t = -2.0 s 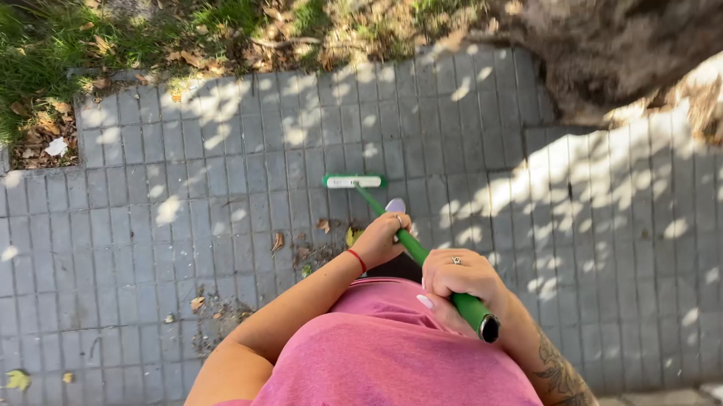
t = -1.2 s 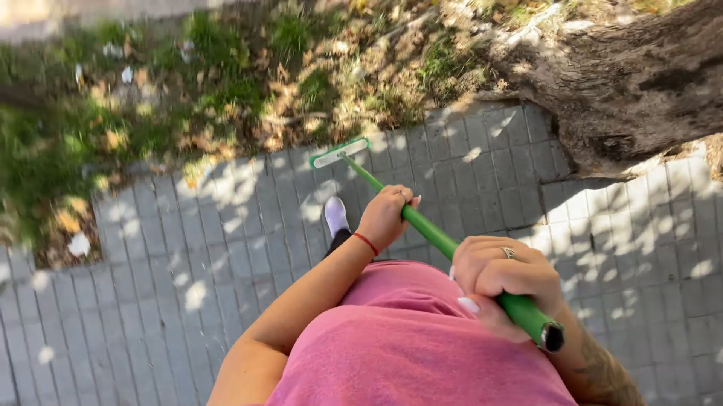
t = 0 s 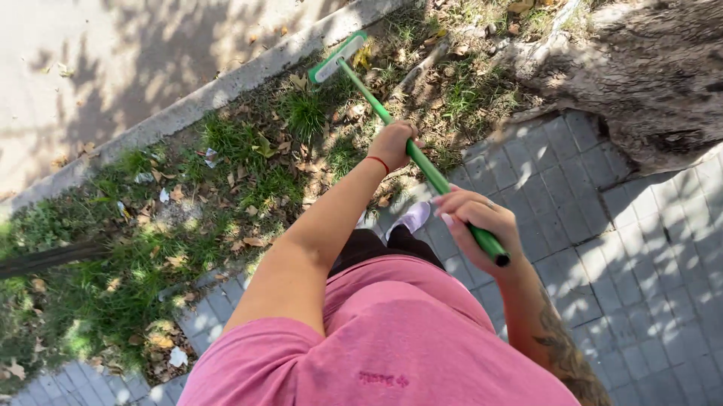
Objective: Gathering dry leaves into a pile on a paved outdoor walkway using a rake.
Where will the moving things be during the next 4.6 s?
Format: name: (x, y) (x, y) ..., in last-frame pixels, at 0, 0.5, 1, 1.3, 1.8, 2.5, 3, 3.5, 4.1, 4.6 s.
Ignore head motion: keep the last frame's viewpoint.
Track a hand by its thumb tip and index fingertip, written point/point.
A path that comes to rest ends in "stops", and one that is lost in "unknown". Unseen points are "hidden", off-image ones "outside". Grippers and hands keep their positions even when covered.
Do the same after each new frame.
green broom with white head: (413, 151) (374, 164) (394, 179) (362, 184) (416, 195) (410, 207) (429, 238) (428, 253) (472, 318) (468, 385)
pile of dry brown leaves: hidden hidden hidden hidden hidden hidden (439, 197) (444, 218) (444, 218) (481, 317)
left hand: (422, 141)/(410, 145) (401, 206)/(395, 206) (424, 242)/(421, 240) (372, 191)/(363, 187) (443, 252)/(430, 249) (413, 256)/(408, 252) (426, 307)/(426, 301) (415, 292)/(416, 285) (445, 351)/(449, 348) (442, 400)/(441, 397)
right hand: (450, 215)/(456, 223) (403, 264)/(408, 274) (421, 357)/(428, 376) (360, 233)/(363, 243) (418, 334)/(409, 347) (426, 324)/(411, 336) outside (443, 400)/(423, 405) outside outside

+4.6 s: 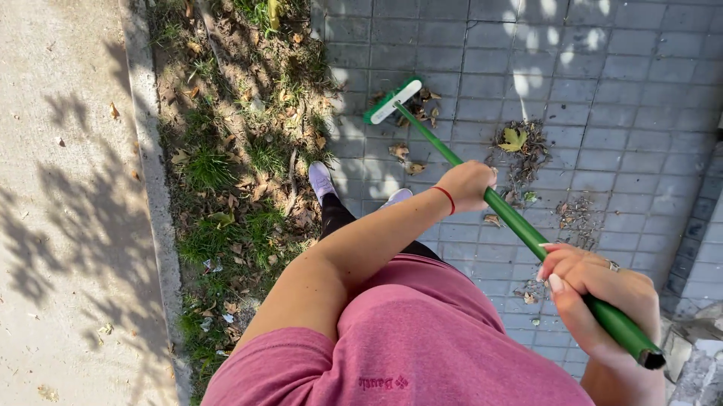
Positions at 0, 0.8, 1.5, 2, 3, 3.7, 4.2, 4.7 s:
green broom with white head: (455, 161) (437, 171) (422, 205) (481, 186) (270, 46) outside (311, 60) (337, 6)
pile of dry brown leaves: (418, 107) (443, 124) (443, 124) (451, 129) (449, 115) stops
left hand: (486, 195)/(483, 195) (469, 193)/(465, 192) (421, 197)/(412, 197) (538, 212)/(515, 214) (286, 59)/(288, 50) (340, 36)/(335, 39) (347, 82)/(334, 88) (409, 82)/(391, 91)
right hand: (558, 277)/(562, 295) (570, 271)/(580, 288) (499, 279)/(513, 283) (586, 354)/(620, 365) (271, 83)/(277, 88) (313, 55)/(325, 77) (309, 88)/(306, 94) (402, 155)/(414, 173)

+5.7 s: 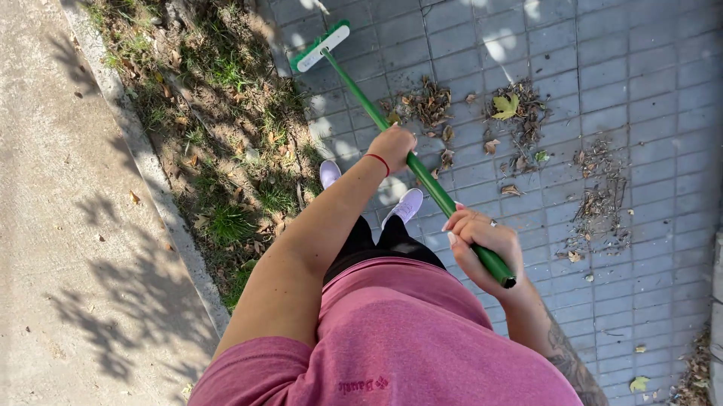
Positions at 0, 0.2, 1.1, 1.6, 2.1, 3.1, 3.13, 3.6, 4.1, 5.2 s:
green broom with white head: (413, 162) (475, 191) (455, 197) (393, 200) (384, 243) (432, 255) (439, 254) (460, 247) (493, 238) (420, 326)
left hand: (410, 155)/(404, 157) (473, 185)/(463, 186) (500, 205)/(490, 209) (404, 176)/(399, 165) (449, 234)/(441, 237) (491, 241)/(481, 244) (499, 241)/(488, 245) (445, 228)/(445, 225) (560, 212)/(541, 221) (420, 278)/(421, 288)
right hand: (452, 238)/(462, 249) (549, 271)/(553, 291) (586, 321)/(596, 334) (439, 289)/(448, 303) (437, 395)/outside (565, 394)/outside (578, 397)/outside (552, 322)/(570, 326) outside (533, 363)/(555, 362)

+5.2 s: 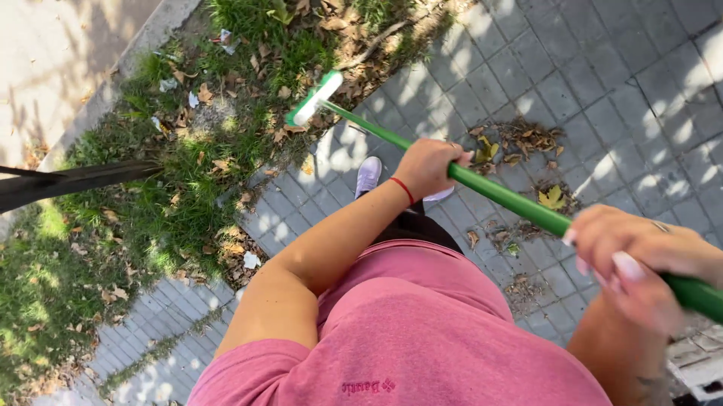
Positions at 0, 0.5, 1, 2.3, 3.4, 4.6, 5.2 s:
green broom with white head: (456, 171) (421, 166) (433, 150) (370, 145) (394, 140) (475, 156) (475, 179)
left hand: (470, 159)/(452, 168) (437, 164)/(425, 168) (497, 189)/(477, 192) (433, 178)/(426, 179) (448, 185)/(442, 180) (501, 209)/(505, 204) (467, 176)/(465, 174)
right hand: (620, 264)/(631, 283) (499, 223)/(502, 248) (522, 328)/(547, 345) (437, 273)/(441, 303) (491, 323)/(517, 347) (565, 395)/outside (541, 279)/(553, 301)

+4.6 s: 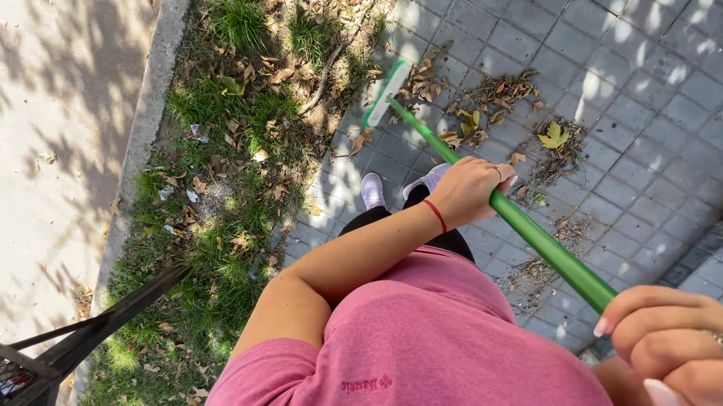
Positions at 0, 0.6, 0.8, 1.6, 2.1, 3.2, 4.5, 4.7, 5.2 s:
green broom with white head: (453, 159) (465, 176) (506, 181) (561, 185) (508, 139) (432, 205) (435, 254) (451, 261) (393, 213)
left hand: (503, 190)/(503, 184) (459, 168)/(456, 168) (504, 171)/(511, 163) (544, 173)/(549, 172) (482, 135)/(484, 120) (412, 198)/(415, 194) (437, 234)/(442, 229) (466, 235)/(459, 233) (404, 195)/(394, 198)
right hand: (633, 365)/(662, 369) (561, 257)/(582, 274) (603, 318)/(633, 333) (679, 298)/(699, 324) (568, 222)/(578, 233) (513, 287)/(530, 292) (489, 388)/(510, 395) outside (449, 288)/(465, 301)

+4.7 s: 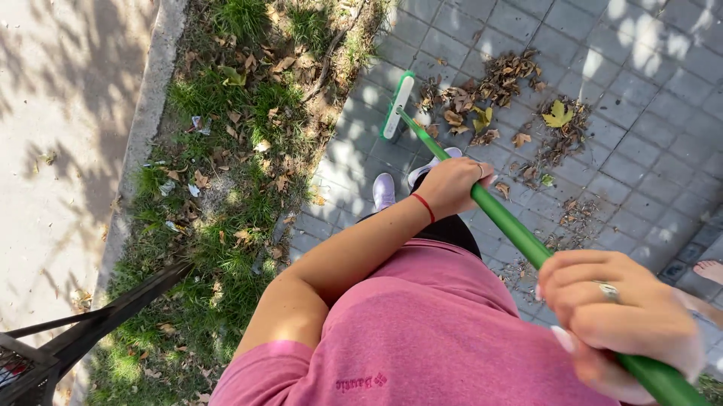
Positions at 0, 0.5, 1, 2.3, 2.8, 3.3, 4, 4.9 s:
green broom with white head: (477, 192) (409, 162) (461, 154) (441, 141) (522, 191) (538, 182) (632, 182) (646, 150)
pile of dry brown leaves: (486, 91) (486, 91) (486, 91) (486, 91) (525, 80) (551, 76) (667, 63) (667, 63)
left hand: (485, 183)/(478, 182) (416, 156)/(406, 161) (468, 150)/(455, 154) (436, 141)/(434, 139) (526, 188)/(513, 187) (500, 186)/(511, 181) (564, 187)/(566, 185) (584, 153)/(587, 148)
right hand: (567, 335)/(600, 342) (479, 211)/(497, 224) (554, 235)/(582, 251) (500, 221)/(507, 238) (603, 342)/(626, 357) (669, 277)/(689, 282) outside outside

